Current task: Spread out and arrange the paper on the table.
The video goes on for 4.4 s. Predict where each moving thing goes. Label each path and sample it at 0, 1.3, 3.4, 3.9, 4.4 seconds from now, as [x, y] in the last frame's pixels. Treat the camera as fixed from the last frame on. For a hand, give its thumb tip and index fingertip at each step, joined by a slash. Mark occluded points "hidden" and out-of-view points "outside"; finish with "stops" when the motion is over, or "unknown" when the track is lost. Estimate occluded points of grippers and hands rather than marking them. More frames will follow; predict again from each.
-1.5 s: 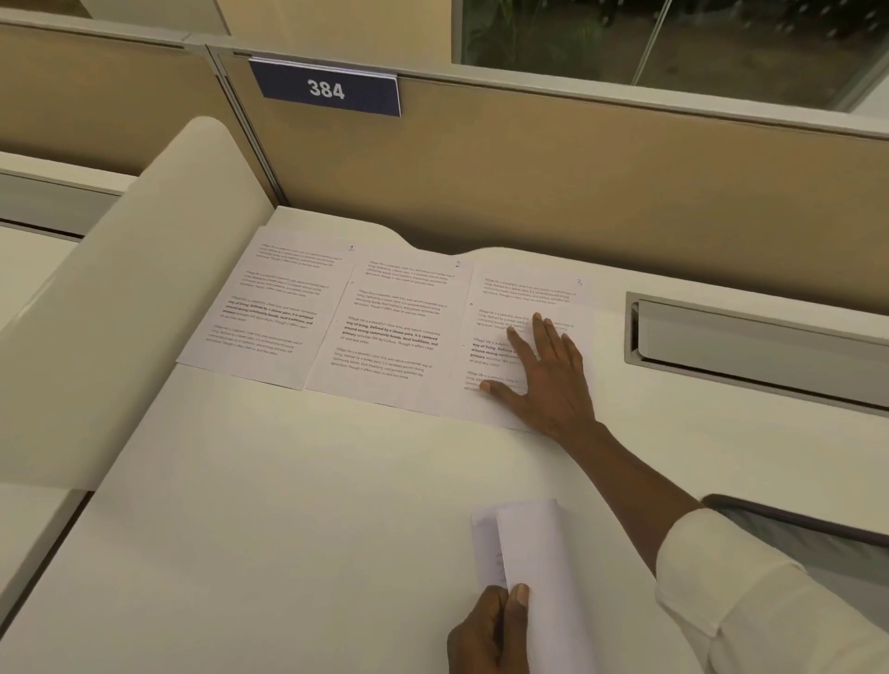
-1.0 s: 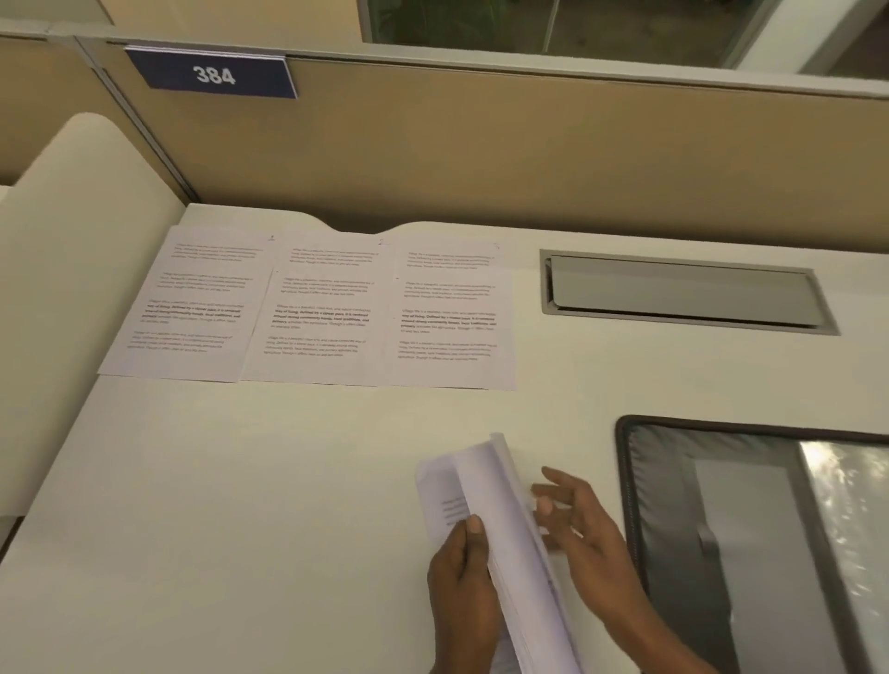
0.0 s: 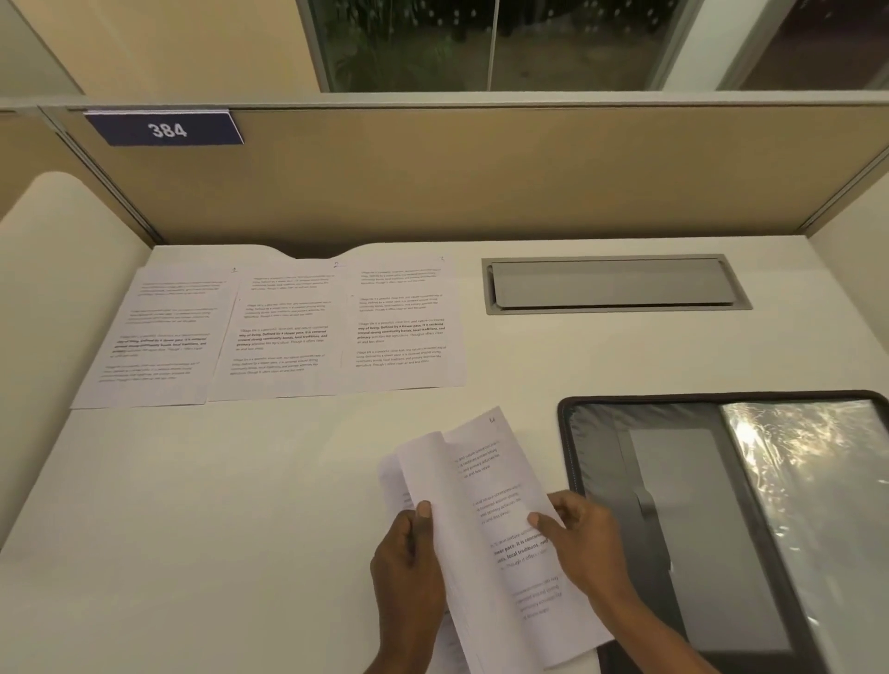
stack of printed sheets: [465, 563] [450, 508] hidden hidden [454, 506]
printed sheet numbered 4: [521, 539] [513, 310] stops
left hand: [422, 504]/[419, 554] [429, 504]/[426, 536] unknown
right hand: [531, 519]/[536, 508] [546, 296]/[572, 285] [421, 377]/[419, 345] [491, 349]/[500, 319] [491, 341]/[505, 313]

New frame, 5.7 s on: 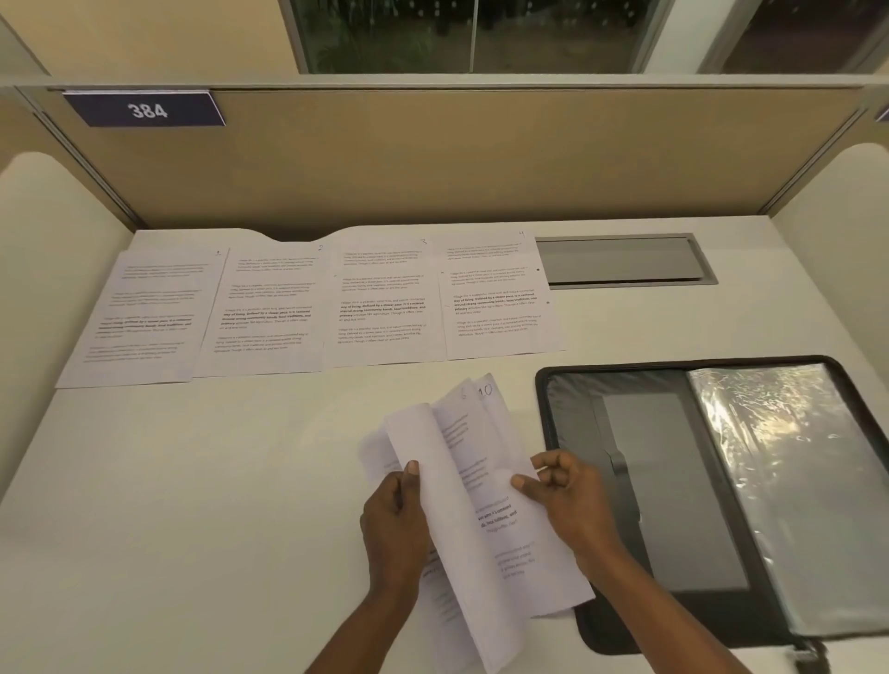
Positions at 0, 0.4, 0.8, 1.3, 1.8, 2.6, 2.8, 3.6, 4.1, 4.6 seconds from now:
stack of printed sheets: [465, 528] [462, 535] [465, 537] [474, 530] [493, 504] hidden hidden [492, 493] [494, 511] [487, 533]
printed sheet numbered 6: [507, 507] [501, 515] [504, 515] [512, 505] [624, 372] [672, 285] stops
printed sheet numbered 7: hidden hidden hidden hidden hidden hidden hidden hidden [512, 461] [537, 507]
left hand: [412, 464]/[406, 512] [416, 469]/[411, 516] [422, 468]/[421, 513] [428, 463]/[427, 514] [443, 449]/[441, 494] unknown
right hand: [514, 480]/[530, 472] [492, 490]/[508, 468] [504, 507]/[525, 481] [531, 479]/[546, 489] [685, 341]/[695, 347] [708, 274]/[726, 276] [709, 275]/[729, 278] [635, 314]/[644, 315] [523, 472]/[529, 459] [546, 497]/[564, 467]

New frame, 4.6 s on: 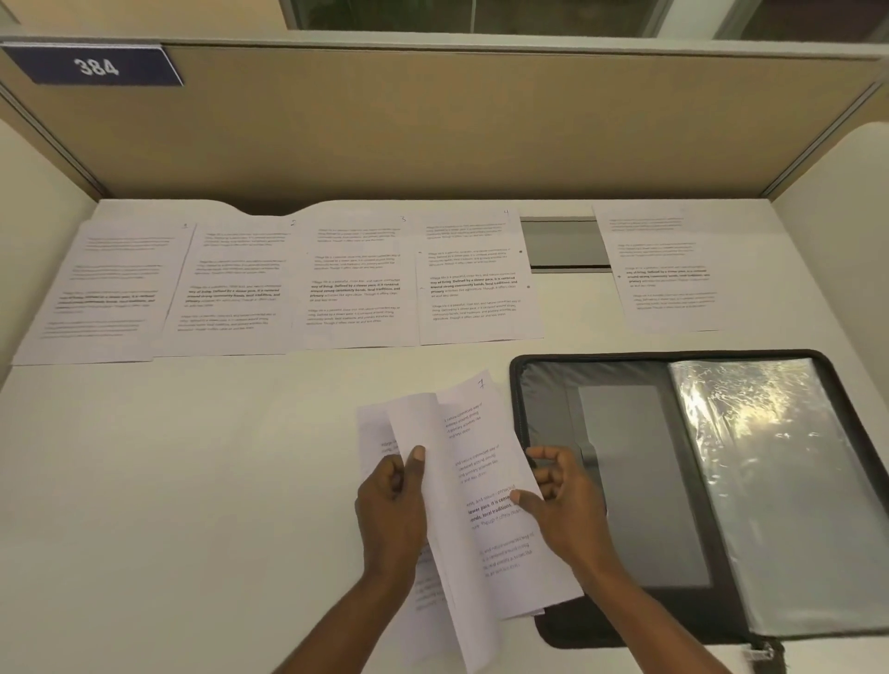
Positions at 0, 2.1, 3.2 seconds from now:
printed sheet numbered 7: [500, 500] hidden [770, 268]

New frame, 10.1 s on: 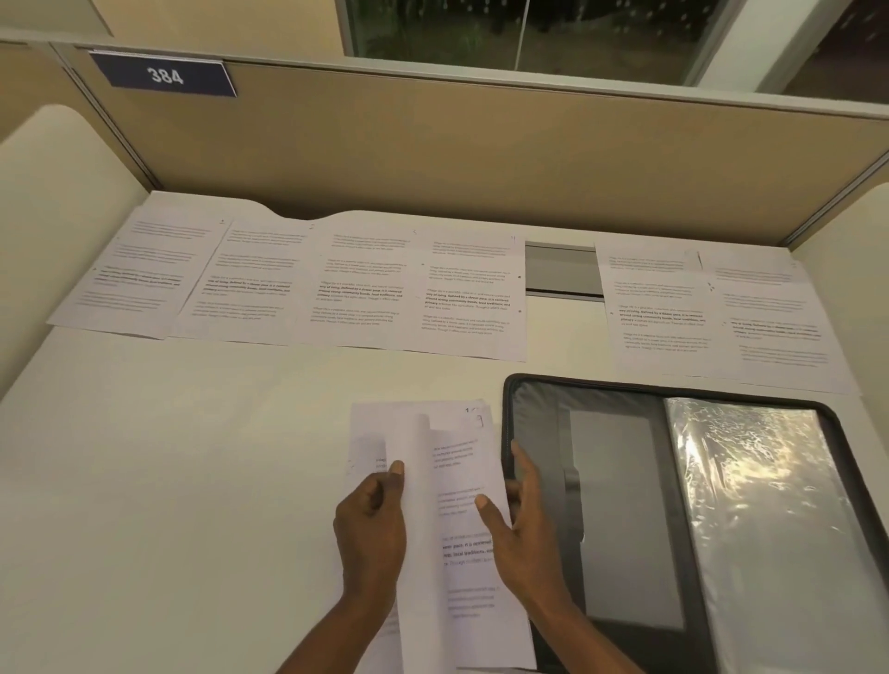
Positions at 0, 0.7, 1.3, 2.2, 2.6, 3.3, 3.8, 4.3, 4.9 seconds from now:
stack of printed sheets: [431, 539] [428, 539] [403, 525] [422, 467] [422, 467] [422, 467] [422, 467] [424, 491] [427, 515]
printed sheet numbered 5: hidden [441, 548] [519, 515] [564, 421] [588, 324] [570, 310] [572, 300] stops
printed sheet numbered 9: hidden hidden hidden [427, 475] [427, 475] [427, 475] [427, 475] [427, 499] [429, 525]
left hand: [399, 464]/[386, 518] [408, 512]/[403, 487] [407, 539]/[380, 482] [402, 511]/[385, 478] unknown
right hand: [476, 489]/[506, 448] [480, 492]/[492, 502] [573, 462]/[580, 466] [616, 408]/[637, 393] [627, 306]/[649, 297] [610, 294]/[641, 285] [531, 408]/[540, 389] [450, 542]/[473, 517] [453, 550]/[481, 503]

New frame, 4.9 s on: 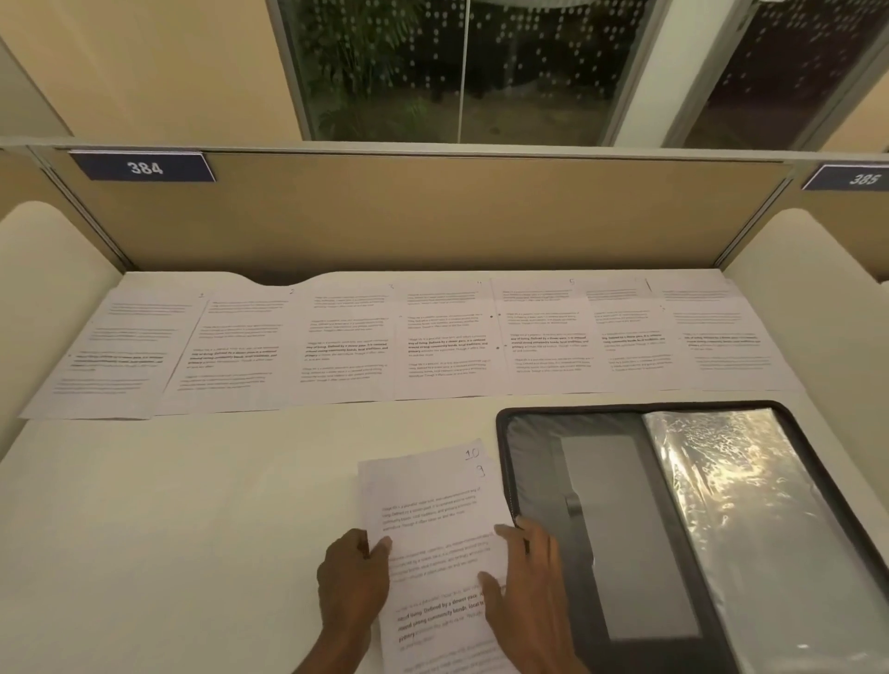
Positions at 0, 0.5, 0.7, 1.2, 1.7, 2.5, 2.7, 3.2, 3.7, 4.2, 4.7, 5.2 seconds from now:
stack of printed sheets: [438, 563] [407, 581] [395, 588] [386, 605] [355, 638] outside outside outside outside outside [86, 647] [66, 621]
printed sheet numbered 8: hidden hidden hidden [392, 613] outside [182, 513] [117, 513] [43, 546] outside outside outside outside
printed sheet numbered 9: [442, 573] [411, 597] [407, 599] [407, 620] [354, 653] outside outside outside outside outside [75, 653] [209, 607]
left hand: [385, 540]/[382, 557] [339, 542]/[333, 534] [312, 556]/[285, 526] [290, 580]/[283, 574] [254, 642]/[250, 639] outside outside outside outside outside outside [2, 572]/outside
right hand: [472, 593]/[492, 539] [457, 562]/[476, 541] [453, 558]/[462, 541] [447, 570]/[451, 544] [409, 589]/[413, 566] [267, 465]/[273, 465] [213, 462]/[222, 464] [149, 481]/[169, 480] [107, 508]/[129, 509] [105, 500]/[145, 512] [169, 529]/[142, 539] [241, 550]/[249, 547]

